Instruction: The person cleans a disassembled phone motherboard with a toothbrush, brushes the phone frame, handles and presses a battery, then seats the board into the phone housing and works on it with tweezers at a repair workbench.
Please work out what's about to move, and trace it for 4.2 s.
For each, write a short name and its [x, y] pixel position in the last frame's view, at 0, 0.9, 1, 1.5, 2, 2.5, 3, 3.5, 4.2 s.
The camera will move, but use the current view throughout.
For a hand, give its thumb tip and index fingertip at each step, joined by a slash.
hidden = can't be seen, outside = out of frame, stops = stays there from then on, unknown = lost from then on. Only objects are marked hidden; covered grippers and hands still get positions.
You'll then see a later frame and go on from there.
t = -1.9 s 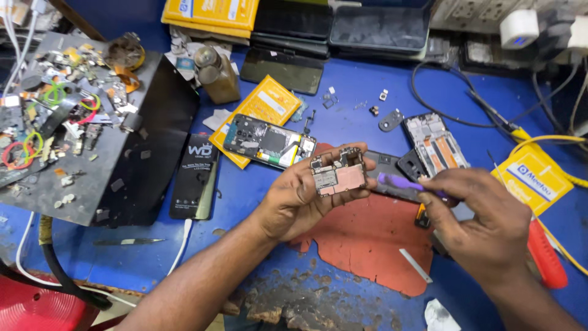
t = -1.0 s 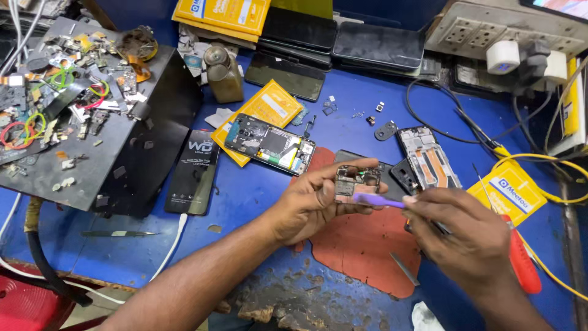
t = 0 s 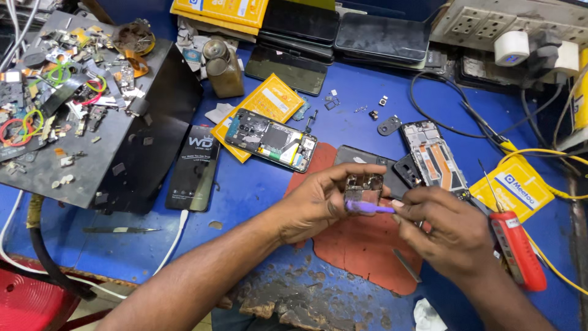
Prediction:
small phone motherboard with copper shielding: [363, 191] [363, 193] [362, 196] [363, 197] [364, 197] [364, 191] [363, 192] [356, 184] [352, 220]
purple toothbrush: [390, 210] [386, 213] [381, 216] [381, 218] [383, 216] [413, 207] [435, 199] [421, 196] [388, 216]
left hand: [335, 205]/[379, 170] [346, 204]/[380, 176] [354, 204]/[377, 178] [358, 207]/[378, 177] [360, 208]/[380, 177] [335, 198]/[381, 173] [323, 182]/[381, 175] [326, 164]/[372, 167] [359, 240]/[358, 230]
right hand: [397, 218]/[404, 210] [391, 225]/[395, 216] [393, 224]/[395, 216] [391, 225]/[395, 218] [393, 224]/[397, 218] [414, 214]/[423, 209] [432, 199]/[447, 196] [425, 201]/[436, 195] [408, 211]/[402, 205]

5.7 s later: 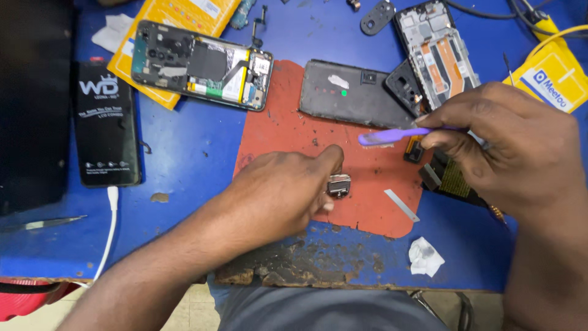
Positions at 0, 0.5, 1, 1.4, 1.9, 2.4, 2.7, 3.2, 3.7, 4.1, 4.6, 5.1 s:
purple toothbrush: [424, 131] [409, 173] [392, 170] [380, 173] [379, 175] [383, 168] [379, 168] [380, 169] [378, 172] [430, 129] [405, 180] [388, 176]
left hand: [323, 203]/[322, 177] [327, 196]/[327, 162] [329, 190]/[329, 164] [326, 188]/[317, 178] [332, 188]/[325, 170] [327, 190]/[325, 170] [326, 188]/[321, 175] [330, 184]/[323, 174] [334, 186]/[327, 178] [328, 195]/[327, 162] stops
right hand: [424, 137]/[438, 117] [390, 182]/[388, 165] [380, 183]/[376, 169] [376, 189]/[368, 173] [374, 190]/[368, 175] [371, 174]/[375, 163] [366, 176]/[383, 172] [366, 179]/[385, 174] [364, 181]/[385, 174] [440, 147]/[439, 132] [409, 196]/[416, 183] [394, 190]/[399, 178]

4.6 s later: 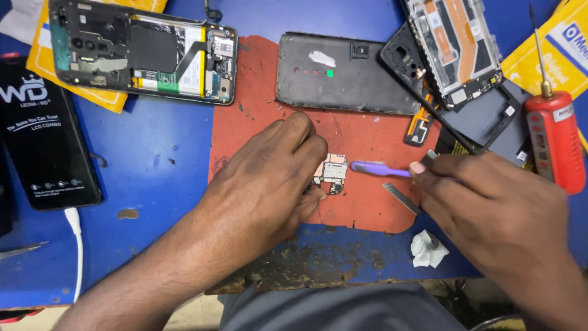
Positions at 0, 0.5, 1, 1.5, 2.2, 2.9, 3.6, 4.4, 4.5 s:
small phone motherboard with copper shielding: [330, 173] [329, 174] [328, 176] [329, 174] [330, 174] [330, 173] [328, 173] [368, 182] [371, 185]
purple toothbrush: [406, 173] [384, 173] [367, 174] [396, 176] [404, 177] [404, 186] [447, 184] [475, 223] [475, 223]
left hand: [318, 198]/[313, 164] [320, 195]/[314, 162] [322, 193]/[314, 162] [324, 193]/[316, 165] [320, 196]/[317, 164] [320, 195]/[316, 163] [325, 199]/[314, 157] [359, 210]/[368, 169] [360, 211]/[367, 171]
right hand: [411, 189]/[418, 175] [394, 185]/[399, 172] [384, 181]/[386, 166] [399, 183]/[410, 176] [400, 182]/[414, 180] [410, 201]/[418, 189] [450, 185]/[462, 176] [379, 172]/[372, 172] [387, 171]/[375, 174]

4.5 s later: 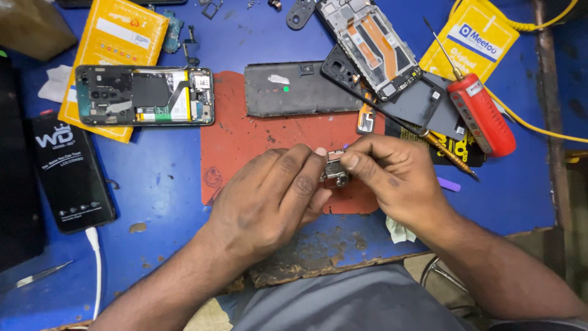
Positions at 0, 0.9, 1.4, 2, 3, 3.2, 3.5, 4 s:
small phone motherboard with copper shielding: [334, 169] [312, 159] hidden hidden hidden hidden hidden hidden
purple toothbrush: [406, 170] [406, 170] [406, 170] [395, 165] [384, 142] [368, 137] [377, 115] [381, 121]
phone frame with orange flex cables: [369, 44] [364, 36] [305, 112] [301, 173] [300, 191] stops
left hand: [323, 188]/[316, 150] [306, 188]/[303, 154] [297, 167]/[298, 113] [295, 172]/[308, 126] [315, 174]/[324, 161] [312, 174]/[319, 161] [315, 182]/[323, 169] [313, 179]/[321, 167]
right hand: [348, 159]/[342, 166] [371, 85]/[393, 30] [326, 175]/[356, 102] [400, 175]/[399, 158] [403, 142]/[404, 131] [385, 146]/[385, 135] [382, 129]/[386, 123] [401, 129]/[405, 124]

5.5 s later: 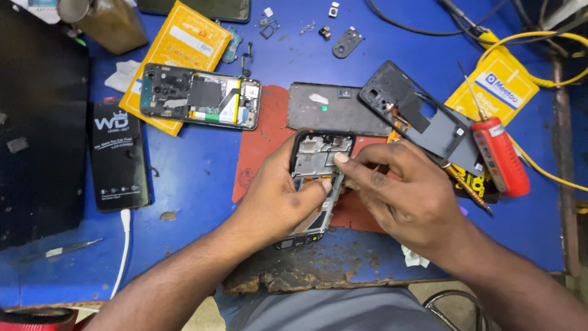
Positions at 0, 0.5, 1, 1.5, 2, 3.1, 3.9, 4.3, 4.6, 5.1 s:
small phone motherboard with copper shielding: hidden hidden hidden hidden [331, 180] [330, 177] [386, 87] [337, 153] [330, 153] [330, 155]
phone frame with orange flex cables: [315, 189] [316, 192] [324, 199] [330, 213] hidden [258, 135] [308, 166] [318, 184] stops
left hand: [326, 182]/[331, 148] [327, 185]/[333, 156] [331, 191]/[358, 155] [336, 219]/[359, 179] unknown
right hand: [355, 183]/[339, 160] [355, 186]/[360, 176] [368, 186]/[371, 176] [385, 191]/[378, 183] [381, 192]/[380, 183] [346, 203]/[345, 166] [420, 92]/[422, 69] [376, 141]/[367, 127] [367, 148]/[357, 131] [361, 148]/[351, 133]

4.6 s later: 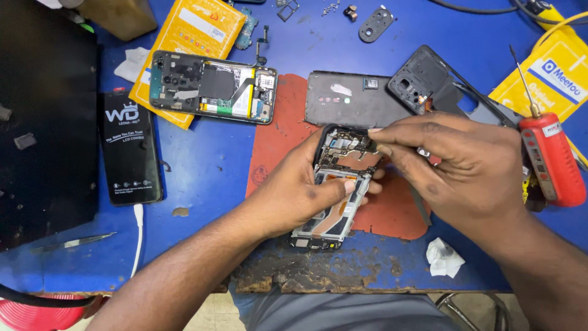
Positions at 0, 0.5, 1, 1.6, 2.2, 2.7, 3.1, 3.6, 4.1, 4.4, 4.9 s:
small phone motherboard with copper shielding: [352, 153] [351, 155] [352, 158] [352, 163] [345, 156] [343, 160] [339, 163] [319, 142] [319, 142] [317, 141] [310, 141]
phone frame with orange flex cables: [335, 188] [335, 188] [334, 188] [335, 197] [332, 194] [332, 197] [330, 198] [319, 184] [321, 185] [319, 186] [313, 187]
left hand: [350, 182]/[363, 144] [348, 183]/[361, 144] [349, 186]/[365, 142] [360, 178]/[365, 165] [327, 147]/[359, 147] [336, 162]/[350, 158] [346, 172]/[340, 166] [321, 140]/[341, 104] [300, 128]/[338, 110] [299, 128]/[335, 109] [298, 131]/[325, 112]
right hand: [394, 148]/[383, 130] [387, 149]/[377, 131] [386, 149]/[377, 132] [386, 154]/[376, 136] [376, 149]/[370, 116] [368, 167]/[363, 153] [361, 171]/[356, 156] [364, 171]/[350, 159] [355, 178]/[336, 162] [345, 182]/[334, 161] [341, 189]/[327, 160]

